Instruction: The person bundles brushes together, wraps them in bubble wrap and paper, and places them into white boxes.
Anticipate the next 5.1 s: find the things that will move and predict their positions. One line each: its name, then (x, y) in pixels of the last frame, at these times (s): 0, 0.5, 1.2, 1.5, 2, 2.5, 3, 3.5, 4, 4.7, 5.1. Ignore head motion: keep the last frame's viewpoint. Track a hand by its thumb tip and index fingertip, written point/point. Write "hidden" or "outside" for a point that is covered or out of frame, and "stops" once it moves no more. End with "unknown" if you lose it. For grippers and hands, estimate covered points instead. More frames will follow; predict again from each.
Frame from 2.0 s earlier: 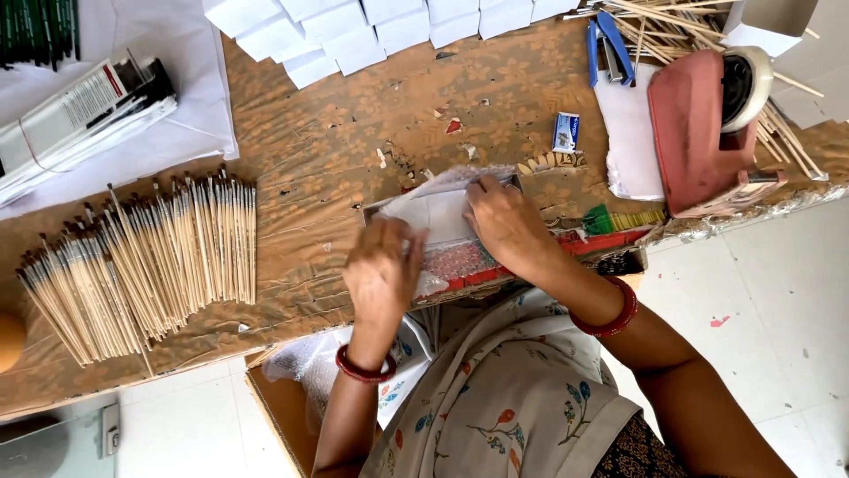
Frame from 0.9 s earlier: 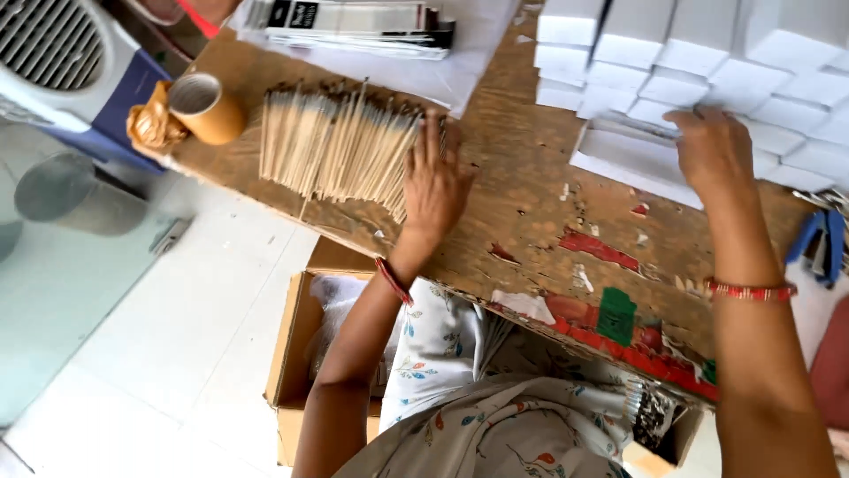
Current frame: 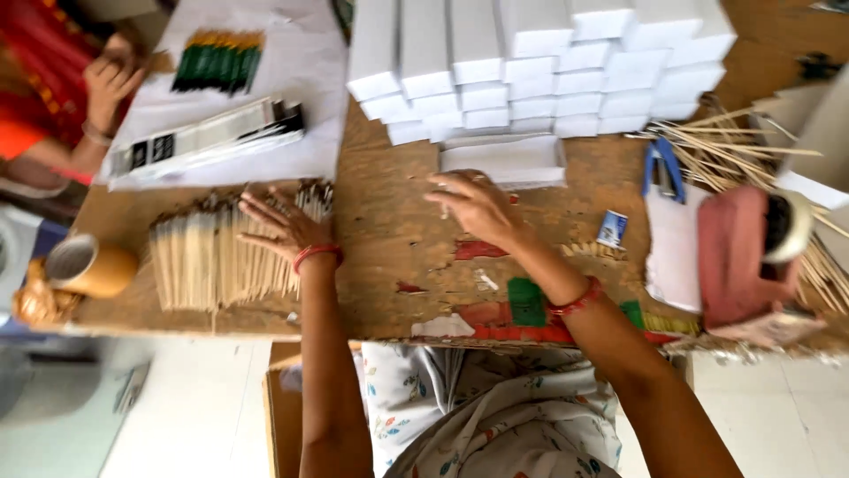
large bundle of wooden paintbrushes: (302, 232) (292, 241) (427, 196) (463, 226) (451, 200) (444, 187) (435, 189) stops
left hand: (334, 210)/(271, 181) (286, 222)/(277, 224) (454, 212)/(448, 185) (475, 280)/(491, 257) (476, 231)/(478, 210) (468, 217)/(468, 194) (462, 209)/(455, 189) (466, 211)/(458, 192) stops
right hand: (449, 196)/(427, 194) (435, 210)/(420, 208) (443, 227)/(455, 151) (458, 257)/(431, 212) (446, 216)/(445, 175) (478, 181)/(479, 139) (468, 191)/(465, 174) (476, 186)/(473, 177) stops

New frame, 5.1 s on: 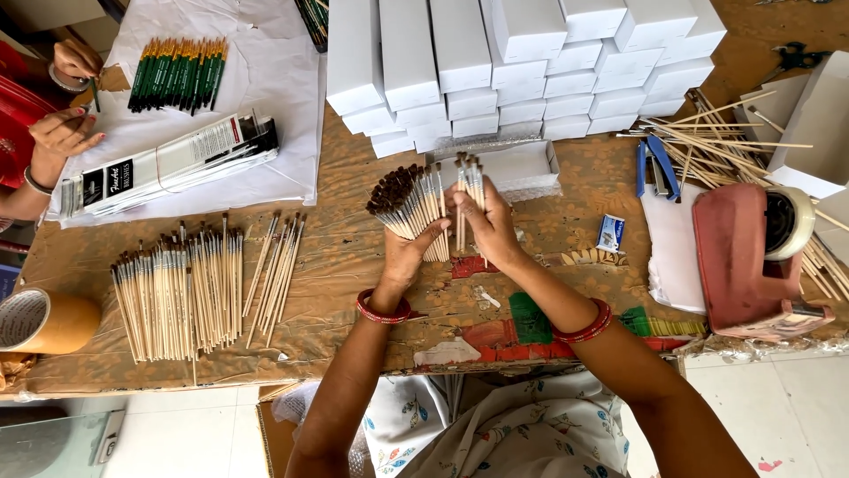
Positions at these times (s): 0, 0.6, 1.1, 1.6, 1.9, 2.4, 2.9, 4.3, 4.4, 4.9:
small bunch of wooden paintbrushes: (471, 193) (478, 187) (473, 194) (475, 194) (482, 191) (485, 200) (479, 99) (500, 164) stops
right hand: (457, 198)/(454, 191) (460, 197)/(456, 184) (453, 204)/(450, 190) (457, 202)/(454, 188) (462, 199)/(461, 179) (455, 211)/(451, 196) (481, 127)/(480, 123) (473, 187)/(462, 186) (465, 195)/(457, 189) (463, 198)/(457, 185)

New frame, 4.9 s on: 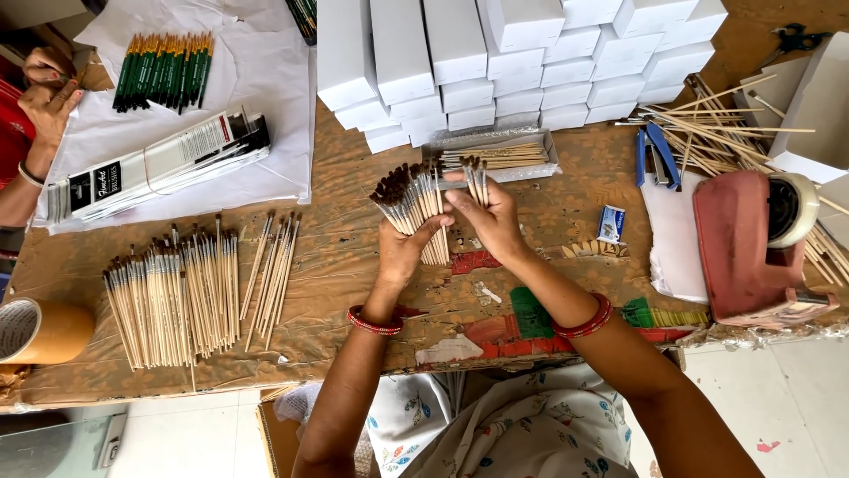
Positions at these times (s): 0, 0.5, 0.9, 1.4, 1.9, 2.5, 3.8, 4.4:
large bundle of wooden paintbrushes: (413, 206) (408, 210) (528, 200) (564, 200) (567, 208) (561, 206) (562, 212) (561, 216)
small bunch of wooden paintbrushes: (476, 186) (474, 187) (660, 258) (664, 224) (641, 224) (645, 225) (630, 222) (645, 217)
left hand: (442, 217)/(440, 202) (439, 220)/(437, 206) (552, 226)/(551, 212) (587, 223)/(588, 207) (591, 229)/(590, 220) (581, 227)/(579, 214) (586, 234)/(585, 220) (585, 238)/(584, 226)
right hand: (456, 193)/(450, 180) (469, 184)/(459, 184) (625, 238)/(611, 246) (639, 212)/(620, 205) (600, 218)/(603, 200) (604, 216)/(607, 204) (598, 217)/(605, 203) (607, 210)/(613, 200)

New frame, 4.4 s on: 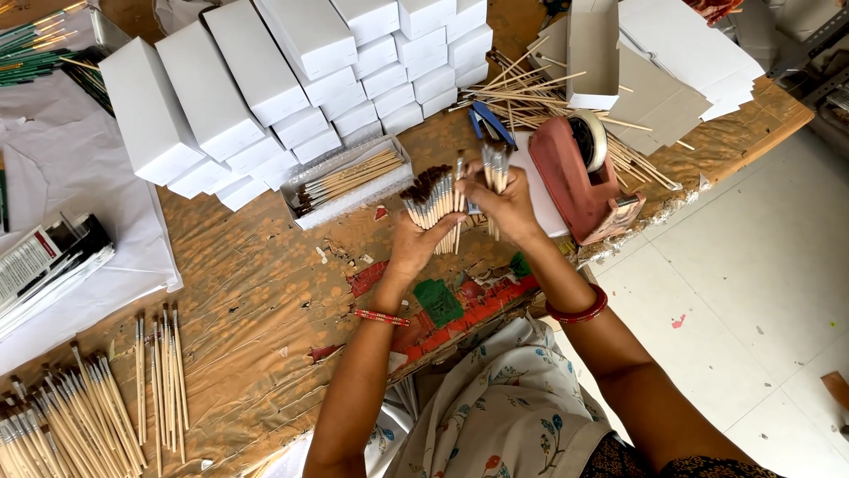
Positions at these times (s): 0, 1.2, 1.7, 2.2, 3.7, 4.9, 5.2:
large bundle of wooden paintbrushes: (432, 203) (429, 200) (433, 206) (439, 203) (415, 198) stops
small bunch of wooden paintbrushes: (495, 179) (521, 190) (515, 197) (507, 193) (545, 86) (477, 183) (476, 185)
left hand: (459, 215)/(456, 204) (457, 217)/(460, 201) (455, 219)/(458, 202) (462, 225)/(461, 213) (436, 207)/(437, 197) (443, 207)/(439, 199) (443, 207)/(438, 200)
right hand: (463, 184)/(465, 174) (508, 185)/(499, 159) (496, 181)/(494, 165) (490, 180)/(499, 171) (520, 89)/(520, 79) (466, 173)/(461, 165) (450, 192)/(450, 183)

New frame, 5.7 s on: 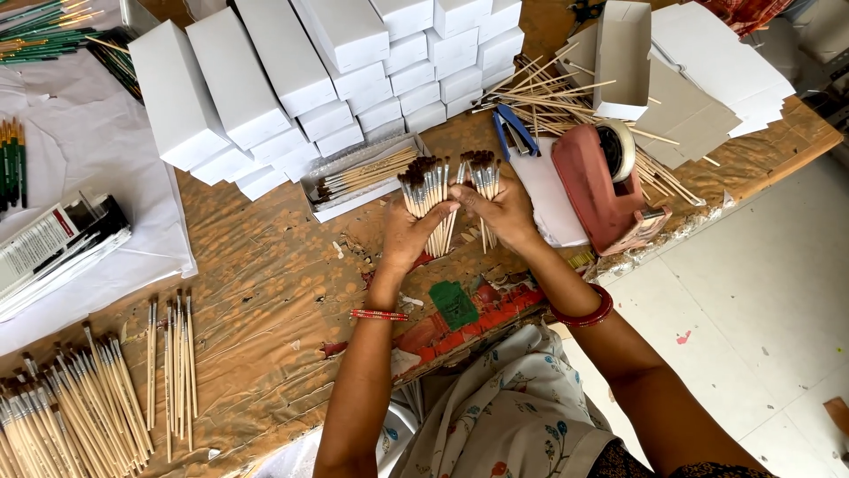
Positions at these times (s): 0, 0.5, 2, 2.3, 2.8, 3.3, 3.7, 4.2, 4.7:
large bundle of wooden paintbrushes: (427, 195) (426, 193) (432, 180) (449, 193) (425, 154) (111, 364) (105, 410) (117, 354) (394, 193)
small bunch of wooden paintbrushes: (483, 186) (478, 183) (519, 85) (355, 146) (364, 176) stops
left hand: (454, 204)/(450, 192) (452, 204)/(447, 196) (446, 193)/(432, 161) (462, 205)/(443, 180) (435, 168)/(413, 144) (107, 351)/(80, 364) (106, 395)/(73, 428) (112, 343)/(94, 358) (413, 200)/(410, 179)
right hand: (460, 189)/(461, 188) (463, 187)/(461, 178) (462, 117)/(464, 109) (369, 157)/(358, 140) (409, 191)/(394, 185) (414, 184)/(400, 187) (411, 184)/(393, 186) (390, 183)/(379, 173) (428, 166)/(414, 158)

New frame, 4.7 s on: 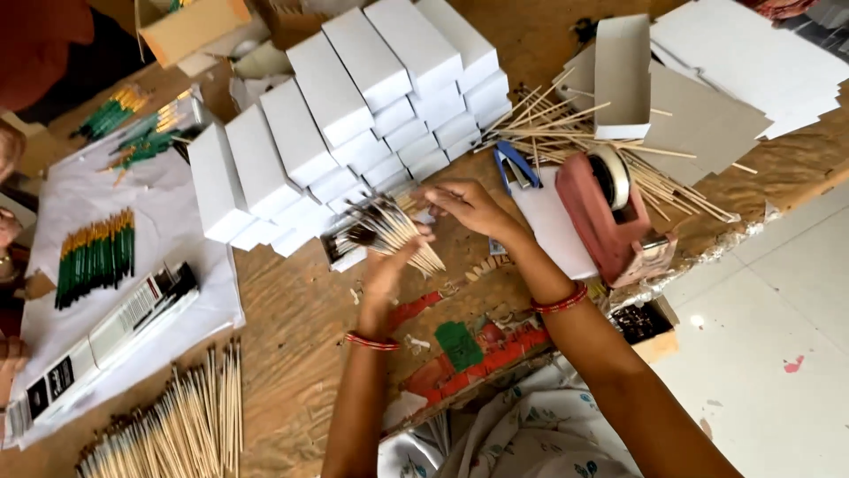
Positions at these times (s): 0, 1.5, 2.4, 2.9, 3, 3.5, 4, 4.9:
large bundle of wooden paintbrushes: (395, 232) (392, 236) (443, 253) stops
small bunch of wooden paintbrushes: hidden (438, 208) (522, 236) (513, 244) (501, 235) stops
left hand: (412, 237)/(410, 218) (421, 243)/(413, 231) (475, 265)/(468, 253) (473, 262)/(471, 245) (470, 261)/(469, 240) (474, 263)/(470, 249) stops
right hand: (426, 205)/(414, 199) (415, 224)/(412, 217) (488, 235)/(484, 220) (483, 249)/(479, 237) (490, 244)/(485, 232) (477, 250)/(476, 237) stops

